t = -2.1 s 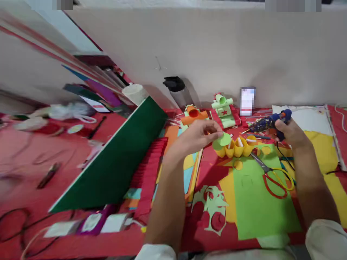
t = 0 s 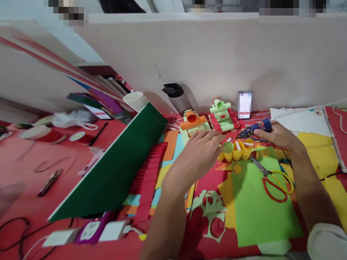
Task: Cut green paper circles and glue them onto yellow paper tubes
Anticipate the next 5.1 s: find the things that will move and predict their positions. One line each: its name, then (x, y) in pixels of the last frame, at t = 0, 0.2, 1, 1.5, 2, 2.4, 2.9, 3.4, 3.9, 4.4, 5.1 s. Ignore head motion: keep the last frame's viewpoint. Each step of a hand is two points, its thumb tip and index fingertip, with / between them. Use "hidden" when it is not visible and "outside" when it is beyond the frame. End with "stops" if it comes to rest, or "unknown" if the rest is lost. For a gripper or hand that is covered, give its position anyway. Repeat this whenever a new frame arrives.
blue hot glue gun: (256, 129) (254, 130) (257, 129) (258, 130) (260, 129) (259, 129) (252, 129) (252, 127) (249, 131) stops
row of yellow paper tubes: (236, 151) (236, 151) (236, 151) (236, 151) (233, 152) (227, 150) (223, 147) (221, 146) (223, 150) stops
green paper circle: (228, 147) (228, 147) (228, 147) (228, 147) (227, 148) (220, 145) (217, 142) (216, 142) (219, 147) stops
left hand: (224, 146)/(226, 139) (232, 167)/(233, 144) (221, 159)/(226, 150) (223, 157)/(228, 150) (222, 160)/(209, 133) (221, 155)/(217, 148) (216, 153)/(210, 144) (215, 153)/(209, 144) (220, 156)/(214, 146) stops
right hand: (252, 131)/(253, 136) (251, 131)/(256, 138) (254, 131)/(260, 138) (254, 133)/(260, 139) (256, 132)/(266, 138) (256, 129)/(259, 137) (249, 131)/(256, 138) (248, 130)/(260, 137) (243, 134)/(256, 139) (240, 136)/(253, 141) (241, 135)/(255, 141)

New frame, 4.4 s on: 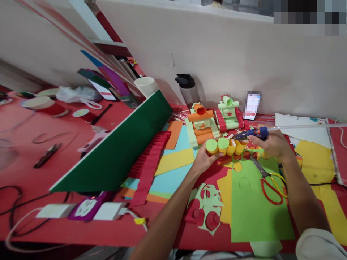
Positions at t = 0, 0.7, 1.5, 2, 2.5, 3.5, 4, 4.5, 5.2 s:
blue hot glue gun: (253, 134) (253, 132) (258, 132) (261, 133) (263, 134) (260, 135) (256, 137) (252, 136) (258, 131)
right hand: (247, 135)/(258, 142) (247, 134)/(260, 142) (254, 133)/(261, 140) (256, 133)/(264, 141) (259, 136)/(262, 139) (256, 137)/(264, 143) (251, 139)/(261, 145) (248, 139)/(255, 144) (255, 133)/(260, 138)

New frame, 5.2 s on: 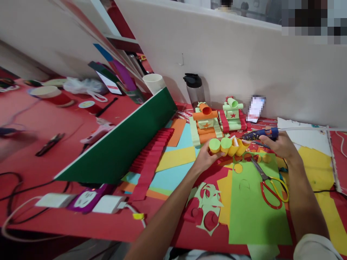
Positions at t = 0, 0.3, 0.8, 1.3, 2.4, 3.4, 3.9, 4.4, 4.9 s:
blue hot glue gun: (261, 134) (259, 135) (261, 137) hidden (267, 141) (269, 132) (266, 132) (270, 128) (271, 129)
row of yellow paper tubes: (229, 147) (229, 148) (229, 148) (229, 147) (239, 149) stops
green paper circle: hidden hidden hidden hidden hidden hidden (224, 160) (236, 141) (236, 143)
left hand: (226, 153)/(220, 143) (226, 153)/(221, 143) (226, 153)/(220, 144) (225, 153)/(220, 144) (211, 162)/(203, 148) (237, 181)/(238, 184) (221, 159)/(225, 158) (237, 139)/(234, 138) (234, 138)/(235, 140)

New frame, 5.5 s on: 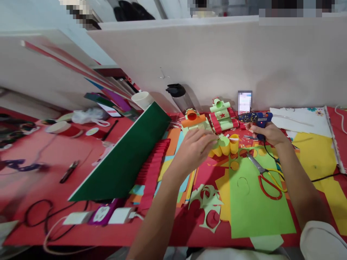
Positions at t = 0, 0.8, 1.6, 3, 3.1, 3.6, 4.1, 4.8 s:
blue hot glue gun: (256, 118) (243, 124) (244, 123) (242, 124) stops
left hand: (215, 141)/(218, 139) (227, 159)/(231, 139) (220, 157)/(223, 146) (224, 135)/(221, 139) (224, 133)/(220, 138) (201, 121)/(200, 130) (220, 168)/(221, 172) (202, 167)/(204, 171)
right hand: (250, 127)/(248, 127) (236, 135)/(236, 133) (236, 135)/(236, 132) (235, 134)/(236, 133) (235, 135)/(235, 133) (235, 134)/(236, 132) (235, 136)/(238, 137) (233, 136)/(233, 134)

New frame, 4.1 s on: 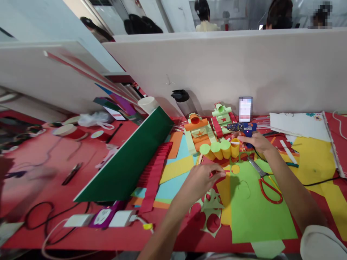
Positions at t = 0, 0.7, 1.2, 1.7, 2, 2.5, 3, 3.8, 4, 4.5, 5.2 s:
blue hot glue gun: (243, 128) (241, 129) (244, 127) (257, 121) (260, 124) (257, 127) (252, 133) (252, 132) (253, 131) (252, 131) (255, 130)
row of yellow paper tubes: (221, 150) (221, 150) (221, 150) (221, 150) (221, 150) (214, 145) stops
green paper circle: (225, 144) (225, 144) (225, 144) (225, 144) (225, 144) (215, 139) stops
left hand: (222, 171)/(222, 175) (204, 170)/(205, 174) (209, 171)/(211, 173) (207, 168)/(205, 173) (203, 170)/(206, 174) (209, 139)/(212, 144) (219, 143)/(224, 145) stops
right hand: (236, 139)/(239, 141) (235, 140)/(234, 138) (236, 137)/(237, 136) (257, 123)/(254, 132) (256, 128)/(259, 134) (253, 132)/(258, 138) (248, 136)/(252, 139) (248, 135)/(253, 139) (248, 134)/(253, 138) (247, 135)/(251, 138) (251, 133)/(255, 138)

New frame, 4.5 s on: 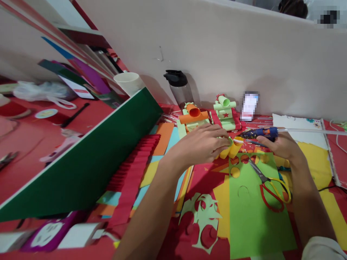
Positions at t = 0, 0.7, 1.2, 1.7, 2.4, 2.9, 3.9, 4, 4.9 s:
blue hot glue gun: (261, 134) (264, 132) (265, 132) (267, 132) (268, 135) (268, 137) (268, 138) (267, 138) (262, 139)
right hand: (256, 137)/(258, 141) (260, 135)/(262, 140) (261, 135)/(265, 141) (263, 135)/(264, 140) (264, 137)/(267, 143) (263, 139)/(269, 147) (264, 141)/(264, 141) (264, 141)/(263, 141) (259, 143)/(259, 142)

